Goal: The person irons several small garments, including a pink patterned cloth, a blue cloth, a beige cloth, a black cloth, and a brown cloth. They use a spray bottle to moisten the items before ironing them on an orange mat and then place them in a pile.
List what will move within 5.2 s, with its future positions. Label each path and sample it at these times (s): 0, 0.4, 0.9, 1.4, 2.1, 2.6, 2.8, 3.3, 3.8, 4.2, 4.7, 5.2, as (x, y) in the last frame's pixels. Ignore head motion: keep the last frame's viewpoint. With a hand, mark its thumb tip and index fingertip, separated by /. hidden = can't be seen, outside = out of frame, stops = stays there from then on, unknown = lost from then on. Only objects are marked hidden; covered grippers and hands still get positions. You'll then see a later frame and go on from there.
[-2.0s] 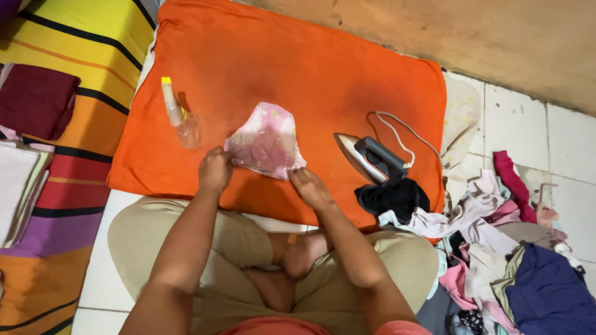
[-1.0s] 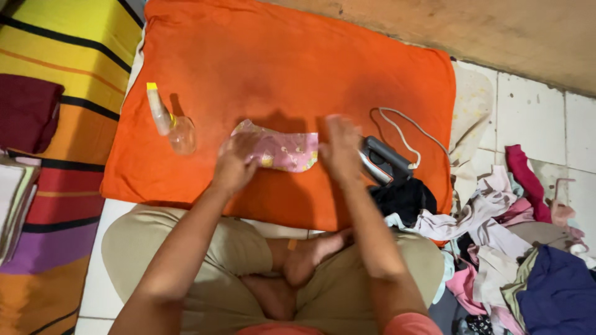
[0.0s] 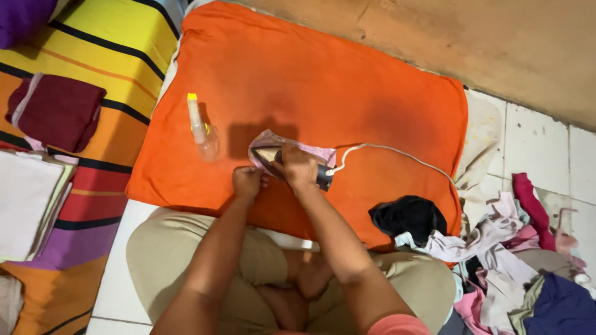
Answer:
pink patterned underwear: (287, 154) (287, 162) (293, 159) (293, 148) (297, 166) (297, 171) (299, 172) (314, 161) (306, 157) (306, 157) (315, 153) (320, 162)
corded clothes iron: (292, 165) (339, 176) (398, 178) (398, 178) (346, 173) (315, 170) (330, 166) (396, 181) (391, 176) (322, 136) (387, 173) (404, 149)
left hand: (262, 170)/(264, 175) (263, 171)/(263, 175) (271, 168)/(272, 168) (267, 165)/(256, 143) (271, 181)/(270, 185) (271, 184)/(269, 188) (272, 186)/(271, 189) (316, 145)/(318, 146) (277, 159)/(279, 159) (275, 164)/(280, 170) (312, 159)/(302, 158) (317, 166)/(318, 156)
right hand: (272, 162)/(287, 152) (319, 174)/(335, 163) (298, 177)/(306, 150) (332, 136)/(315, 136) (320, 171)/(342, 161) (291, 159)/(306, 149) (304, 159)/(321, 152) (371, 171)/(391, 165) (359, 167)/(376, 162) (292, 128)/(308, 122) (360, 168)/(377, 164) (408, 149)/(416, 153)

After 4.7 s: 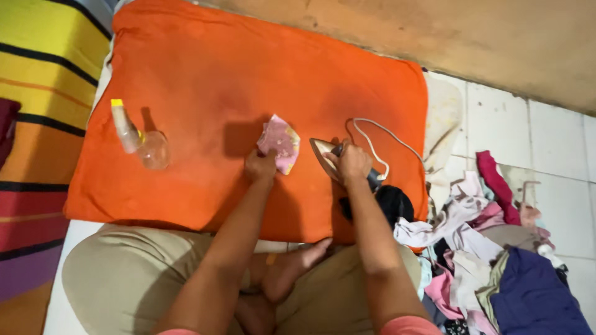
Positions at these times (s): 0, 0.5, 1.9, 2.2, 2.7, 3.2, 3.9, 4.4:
pink patterned underwear: (280, 144) (284, 155) outside outside hidden hidden hidden hidden
blue underwear: (535, 295) (535, 295) (535, 295) (535, 295) (535, 295) (535, 295) (510, 304) (223, 145)
corded clothes iron: (346, 163) (363, 136) (356, 156) stops
left hand: (276, 151)/(267, 151) (280, 159)/(280, 148) outside outside (298, 219)/(305, 212) (419, 281)/(429, 275) (429, 303)/(443, 284) (230, 166)/(235, 165)
right hand: (325, 157)/(342, 151) (373, 133)/(381, 136) outside (47, 236)/(35, 214) (307, 191)/(304, 182) (459, 287)/(467, 286) (464, 266)/(485, 258) (325, 157)/(321, 151)

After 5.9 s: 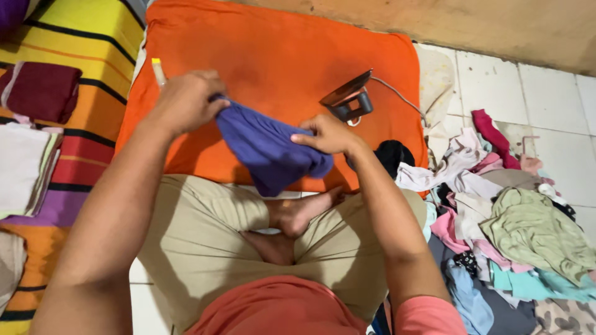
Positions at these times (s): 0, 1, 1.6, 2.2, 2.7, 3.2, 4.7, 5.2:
blue underwear: (270, 149) (267, 125) (253, 109) (255, 118) (253, 122) (250, 112) (250, 116) (245, 122)
left hand: (229, 106)/(225, 100) (194, 85)/(193, 79) (212, 157)/(212, 144) (219, 162)/(217, 160) (222, 162)/(207, 139) (216, 153)/(222, 152) (203, 155)/(210, 150) (215, 168)/(216, 162)
right hand: (297, 138)/(302, 139) (333, 101)/(338, 95) (308, 144)/(303, 141) (303, 163)/(303, 156) (285, 164)/(299, 139) (303, 154)/(300, 149) (309, 148)/(304, 143) (283, 155)/(287, 151)

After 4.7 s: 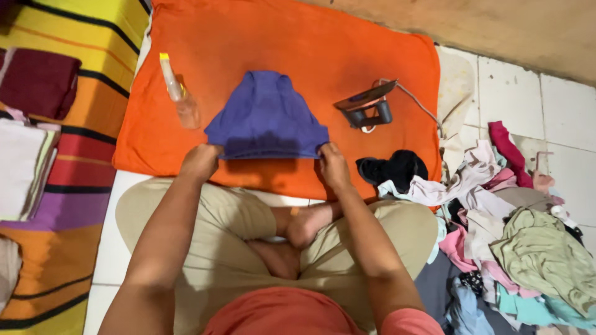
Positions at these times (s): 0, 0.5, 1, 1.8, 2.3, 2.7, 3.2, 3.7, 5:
blue underwear: (267, 121) (263, 127) (263, 126) (251, 130) (260, 127) (250, 124) (279, 131) (261, 129) (261, 123)
corded clothes iron: (366, 105) (366, 105) (366, 105) (366, 105) (366, 105) (366, 105) (366, 105) (366, 105) (253, 139)
clear spray bottle with yellow nozzle: (179, 93) (179, 93) (179, 93) (257, 122) (329, 165) (294, 134) (161, 93) (163, 98) (163, 98)
left hand: (213, 154)/(220, 149) (224, 168)/(225, 161) (227, 165)/(225, 160) (217, 160)/(215, 147) (217, 155)/(216, 148) (222, 158)/(221, 151) (233, 157)/(233, 154) (226, 161)/(226, 149) (209, 167)/(205, 160)
right hand: (326, 156)/(321, 150) (296, 160)/(302, 155) (287, 158)/(293, 151) (252, 116)/(244, 98) (308, 151)/(308, 140) (278, 116)/(283, 110) (153, 103)/(165, 77) (306, 122)/(329, 115) (245, 156)/(251, 140)

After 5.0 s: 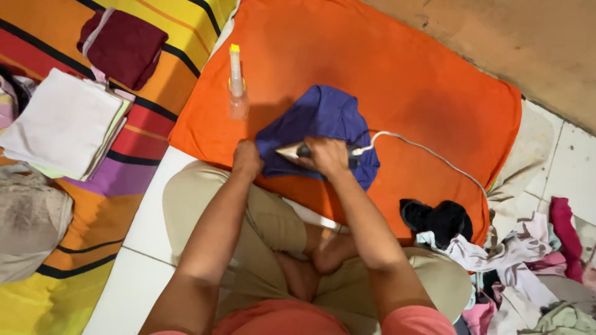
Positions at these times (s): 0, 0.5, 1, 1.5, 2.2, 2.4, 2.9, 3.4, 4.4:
blue underwear: (319, 130) (313, 149) (313, 148) (312, 148) (322, 149) (319, 148) (320, 144) (330, 148) (327, 146)
corded clothes iron: (319, 155) (340, 141) (332, 122) (340, 127) (383, 135) (399, 150) (439, 168) (439, 168) (318, 140)
left hand: (257, 162)/(254, 153) (282, 177)/(291, 164) (281, 177)/(291, 161) (282, 179)/(291, 163) (284, 177)/(293, 161) (286, 181)/(291, 164) (270, 177)/(287, 170) (289, 118)/(300, 108) (275, 153)/(271, 156)
right hand: (298, 163)/(308, 149) (327, 128)/(344, 131) (323, 116)/(335, 119) (327, 120)/(343, 123) (360, 129)/(375, 125) (382, 145)/(399, 143) (352, 195)/(349, 189) (382, 145)/(379, 138) (292, 136)/(309, 129)

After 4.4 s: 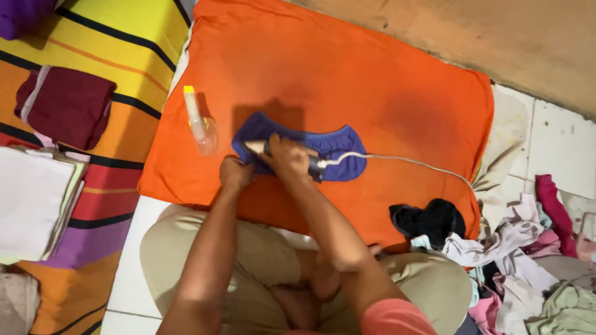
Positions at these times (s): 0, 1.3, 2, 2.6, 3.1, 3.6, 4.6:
blue underwear: (303, 151) (289, 149) (307, 143) (298, 155) (298, 150) (295, 148) (312, 148)
corded clothes iron: (284, 157) (365, 182) (425, 175) (425, 175) (391, 164) (292, 143) (398, 172)
left hand: (250, 166)/(246, 171) (240, 160)/(235, 163) (266, 155)/(262, 153) (262, 172)/(251, 158) (256, 167)/(255, 164) (246, 163)/(238, 165) (299, 154)/(294, 144)
right hand: (262, 150)/(279, 139) (332, 180)/(348, 168) (267, 153)/(269, 132) (361, 129)/(359, 137) (374, 162)/(390, 152) (270, 139)/(287, 131) (373, 157)/(391, 148)

